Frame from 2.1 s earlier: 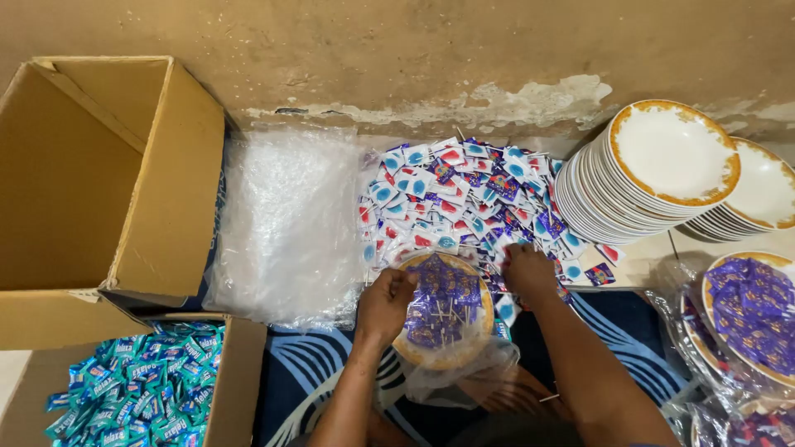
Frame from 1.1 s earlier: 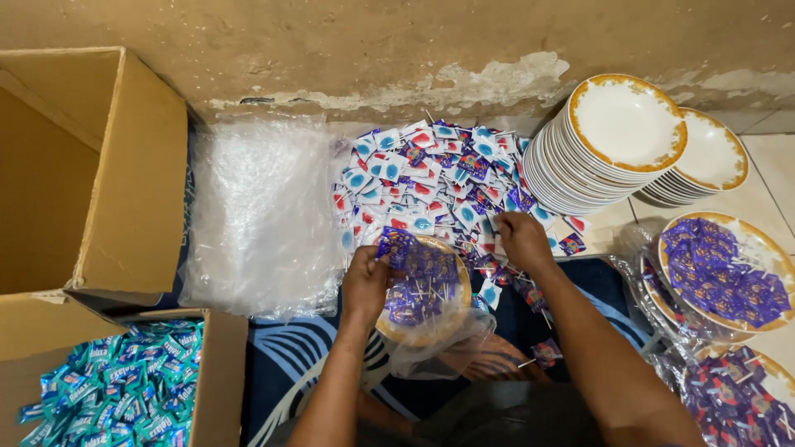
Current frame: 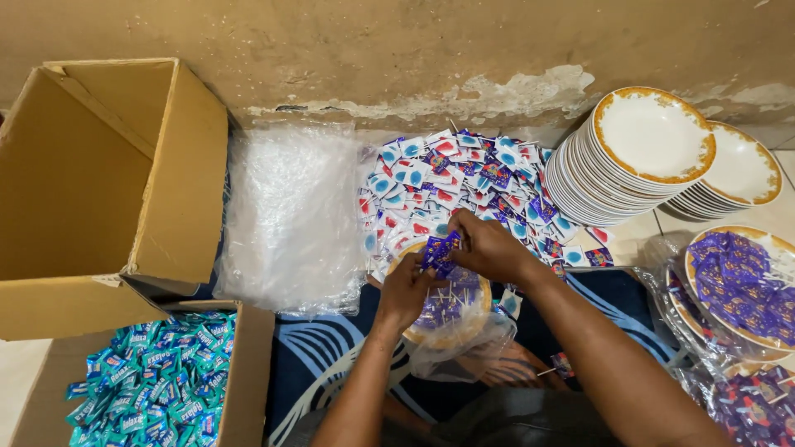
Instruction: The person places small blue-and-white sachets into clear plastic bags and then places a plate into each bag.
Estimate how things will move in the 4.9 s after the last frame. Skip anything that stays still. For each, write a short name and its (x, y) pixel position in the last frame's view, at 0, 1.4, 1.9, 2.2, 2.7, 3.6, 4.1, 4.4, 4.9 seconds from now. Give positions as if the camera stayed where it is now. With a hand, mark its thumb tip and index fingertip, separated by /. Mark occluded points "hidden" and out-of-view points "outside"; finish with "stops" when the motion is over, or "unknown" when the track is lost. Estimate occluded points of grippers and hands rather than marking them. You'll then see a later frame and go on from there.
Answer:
bunch of purple lollipop sachets: (440, 253) (422, 248) (431, 245) (414, 235) (415, 239) (432, 247) (381, 227) (385, 224) (395, 228)
left hand: (438, 270)/(439, 261) (420, 266)/(421, 257) (430, 267)/(427, 255) (411, 255)/(408, 247) (413, 258)/(409, 250) (425, 265)/(423, 258) (381, 251)/(376, 243) (383, 249)/(378, 243) (392, 254)/(388, 249)
right hand: (451, 258)/(451, 234) (531, 260)/(532, 242) (441, 244)/(439, 237) (486, 228)/(481, 227) (485, 266)/(486, 258) (459, 236)/(456, 240) (439, 209)/(434, 204) (434, 244)/(427, 235) (488, 263)/(487, 255)

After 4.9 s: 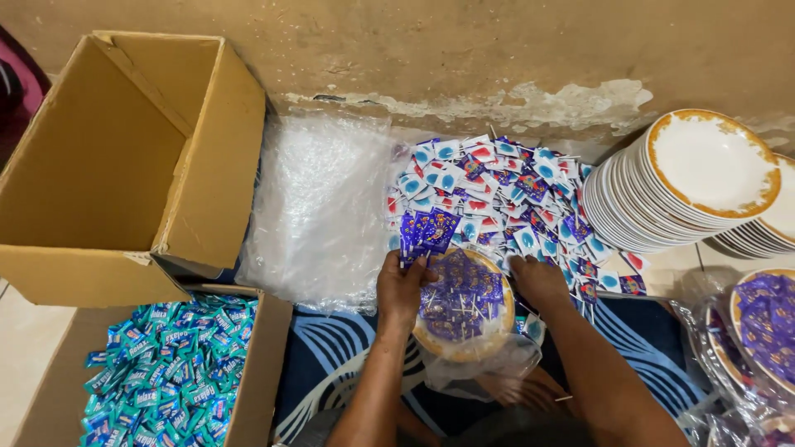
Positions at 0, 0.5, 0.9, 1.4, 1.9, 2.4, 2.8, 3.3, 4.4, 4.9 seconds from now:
bunch of purple lollipop sachets: (427, 232) (441, 244) (455, 256) (437, 256) (454, 272) (467, 303) (473, 304) (491, 310) hidden (470, 304)
left hand: (422, 259)/(418, 253) (438, 268)/(434, 264) (458, 281)/(451, 275) (448, 276)/(435, 274) (466, 298)/(453, 282) (465, 297)/(460, 267) (475, 301)/(470, 275) (472, 296)/(460, 287) (462, 358)/(460, 356) (453, 324)/(435, 320)
right hand: (515, 277)/(514, 268) (517, 265)/(521, 253) (467, 259)/(481, 249) (444, 295)/(443, 296) (462, 312)/(463, 313) (477, 336)/(476, 335) (475, 336)/(468, 343) (501, 354)/(497, 346) (465, 344)/(460, 348) (469, 355)/(479, 360)

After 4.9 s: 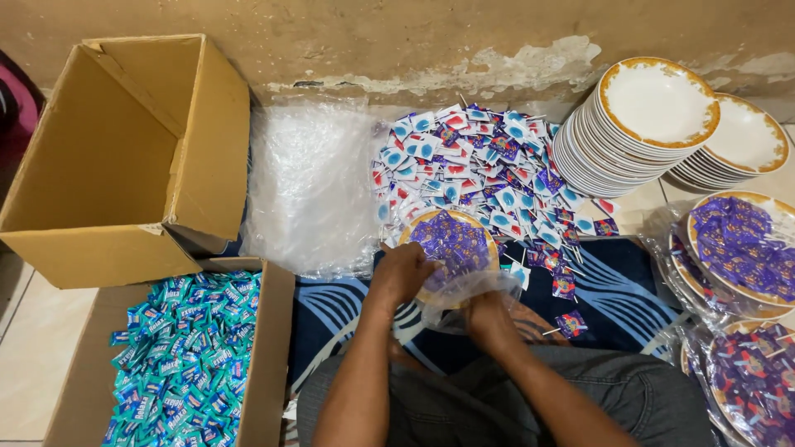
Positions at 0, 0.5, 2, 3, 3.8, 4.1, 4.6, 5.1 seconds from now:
bunch of purple lollipop sachets: hidden hidden hidden (456, 240) (437, 217) (429, 216) (425, 225) (398, 221)
left hand: (439, 268)/(423, 268) (424, 252)/(409, 252) (412, 213)/(416, 221) (454, 245)/(456, 232) (437, 233)/(437, 226) (432, 233)/(431, 221) (435, 238)/(428, 233) (410, 225)/(407, 228)
right hand: (460, 304)/(471, 308) (441, 286)/(434, 261) (466, 212)/(459, 188) (464, 239)/(456, 237) (487, 203)/(488, 195) (522, 208)/(514, 207) (461, 252)/(458, 245) (438, 239)/(432, 234)

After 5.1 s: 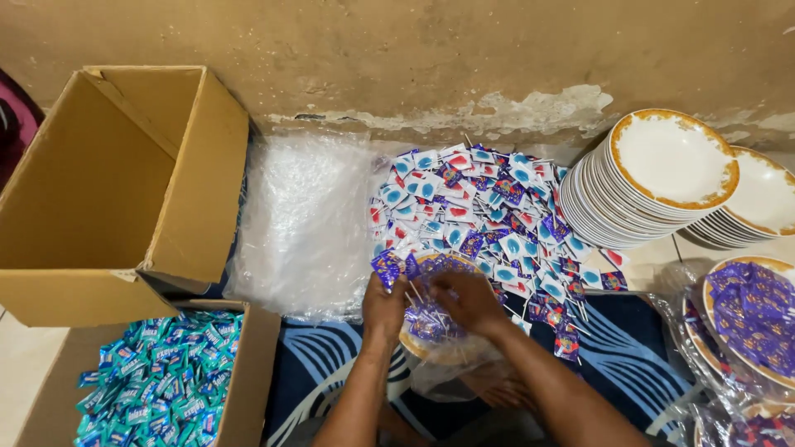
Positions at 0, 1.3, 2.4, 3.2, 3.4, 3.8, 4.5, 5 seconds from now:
bunch of purple lollipop sachets: (393, 268) (428, 275) (420, 263) (420, 268) (420, 270) (425, 274) (431, 282) (401, 258)
left hand: (405, 273)/(401, 276) (430, 288)/(424, 283) (432, 280)/(423, 272) (431, 287)/(419, 273) (431, 289)/(419, 275) (437, 293)/(424, 278) (445, 308)/(437, 298) (415, 277)/(408, 269)
right hand: (434, 290)/(428, 283) (447, 277)/(449, 273) (512, 260)/(503, 233) (514, 306)/(513, 283) (525, 295)/(527, 293) (562, 276)/(560, 275) (446, 281)/(445, 279) (536, 239)/(536, 235)

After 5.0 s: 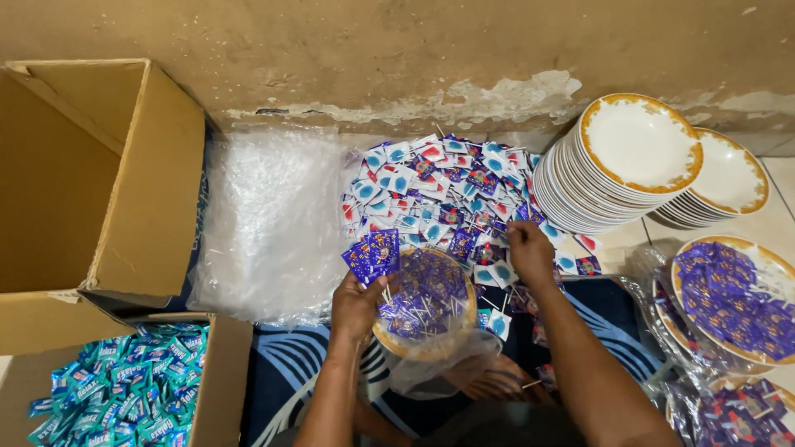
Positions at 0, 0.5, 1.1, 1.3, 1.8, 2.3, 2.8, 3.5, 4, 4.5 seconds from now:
bunch of purple lollipop sachets: (373, 257) (368, 252) (379, 257) (393, 266) (409, 289) (409, 287) (413, 289) (431, 323) (430, 327) (431, 334)
left hand: (388, 276)/(380, 268) (383, 273)/(374, 262) (393, 278)/(383, 266) (404, 290)/(395, 280) (424, 312)/(417, 299) (422, 310)/(412, 293) (422, 308)/(412, 300) (414, 323)/(413, 296) (424, 331)/(419, 315) (424, 332)/(416, 317)
right hand: (510, 230)/(510, 226) (434, 224)/(430, 206) (496, 241)/(496, 227) (485, 285)/(483, 269) (423, 281)/(435, 283) (438, 285)/(447, 285) (411, 328)/(425, 315) (440, 358)/(437, 363) (444, 356)/(441, 358) (443, 362)/(441, 367)

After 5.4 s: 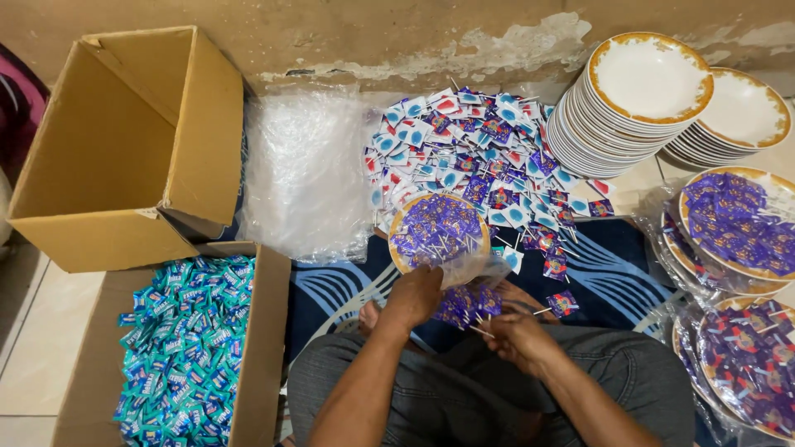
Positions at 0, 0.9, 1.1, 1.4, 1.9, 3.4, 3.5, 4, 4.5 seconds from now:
bunch of purple lollipop sachets: (467, 305) (448, 251) (449, 251) (448, 245) (448, 245) hidden hidden hidden hidden
purple lollipop sachet: hidden hidden hidden hidden hidden (503, 214) (478, 233) (423, 211) (418, 203)
left hand: (442, 290)/(437, 281) (444, 291)/(439, 286) (446, 290)/(439, 287) (408, 252)/(401, 259) (405, 239)/(392, 247) (443, 218)/(436, 204) (453, 226)/(450, 204) (421, 223)/(424, 224) (417, 212)/(421, 213)
right hand: (482, 324)/(483, 326) (464, 281)/(466, 287) (464, 289)/(470, 294) (444, 292)/(446, 285) (449, 292)/(428, 276) (518, 214)/(514, 190) (489, 229)/(481, 202) (499, 200)/(495, 191) (504, 220)/(500, 207)

